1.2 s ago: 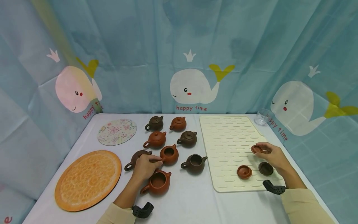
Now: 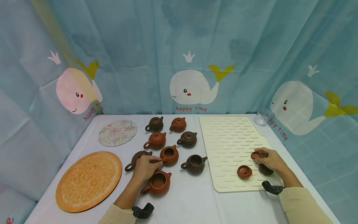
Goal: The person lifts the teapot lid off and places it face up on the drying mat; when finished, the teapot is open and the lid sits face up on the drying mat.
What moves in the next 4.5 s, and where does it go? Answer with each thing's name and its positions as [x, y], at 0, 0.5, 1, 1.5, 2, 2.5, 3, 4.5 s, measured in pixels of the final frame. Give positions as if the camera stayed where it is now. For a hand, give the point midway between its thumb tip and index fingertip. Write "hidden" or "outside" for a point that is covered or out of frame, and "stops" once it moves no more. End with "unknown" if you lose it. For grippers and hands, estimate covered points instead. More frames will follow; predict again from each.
left hand: [157, 163] [157, 162] [153, 159] [144, 154] [133, 152] [124, 158] [122, 161] [126, 165]
right hand: [252, 157] [254, 155] [257, 150] [256, 143] [250, 140] [245, 139] [236, 138] [179, 138]

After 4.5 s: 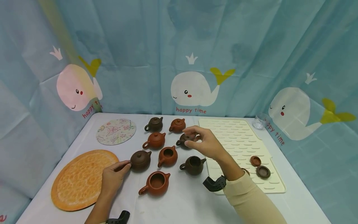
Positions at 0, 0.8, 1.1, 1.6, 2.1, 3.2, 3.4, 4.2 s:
wide dark brown teapot lid: [139, 157] [139, 157] [139, 157] [139, 157] [139, 157] [137, 155] [137, 152] [150, 142]
right hand: [181, 138] [154, 146] [146, 149] [139, 151] [135, 154] [134, 153] [135, 151] [150, 138]

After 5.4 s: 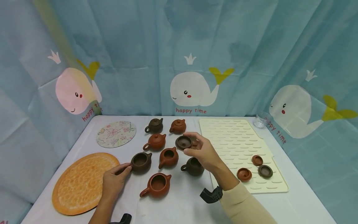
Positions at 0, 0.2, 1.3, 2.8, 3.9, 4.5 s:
wide dark brown teapot lid: [183, 142] [190, 144] [227, 147] [237, 157] stops
left hand: [125, 166] [125, 166] [126, 167] [126, 166] [122, 162] [131, 146]
right hand: [180, 144] [187, 146] [224, 148] [233, 158] [235, 155] [234, 144]

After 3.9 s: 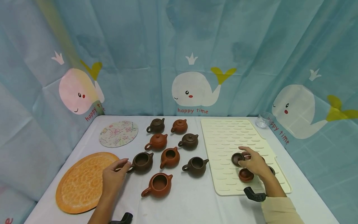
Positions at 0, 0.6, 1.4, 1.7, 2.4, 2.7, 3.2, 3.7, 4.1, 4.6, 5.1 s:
left hand: [124, 162] [132, 146] [160, 130] [166, 130] [177, 133] [178, 136] [179, 140] [179, 143] stops
right hand: [237, 155] [235, 144] [216, 132] [210, 131] [195, 131] [192, 131] [188, 134] [187, 136] [186, 138] [188, 134] [193, 134]

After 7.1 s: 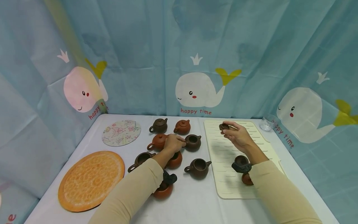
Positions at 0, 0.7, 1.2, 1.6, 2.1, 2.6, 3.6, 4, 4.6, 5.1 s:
small dark brown teapot lid: [224, 127] [243, 129] [252, 135] [254, 140] [255, 145] stops
left hand: [182, 143] [182, 143] [182, 144] [182, 144] [182, 144] [182, 143] [180, 142] [178, 135] [162, 131] [150, 132]
right hand: [221, 126] [240, 129] [249, 135] [250, 140] [251, 146] [252, 147] [255, 145] [256, 139] [250, 135] [242, 132]

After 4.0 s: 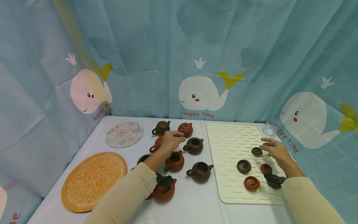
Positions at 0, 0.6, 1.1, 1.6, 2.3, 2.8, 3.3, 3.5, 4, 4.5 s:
left hand: [181, 137] [164, 133] [153, 134] [149, 138] [150, 144] stops
right hand: [259, 143] [253, 138] [244, 135] [232, 134] [199, 130] [180, 131] [168, 135] [165, 136] [159, 138] [157, 139]

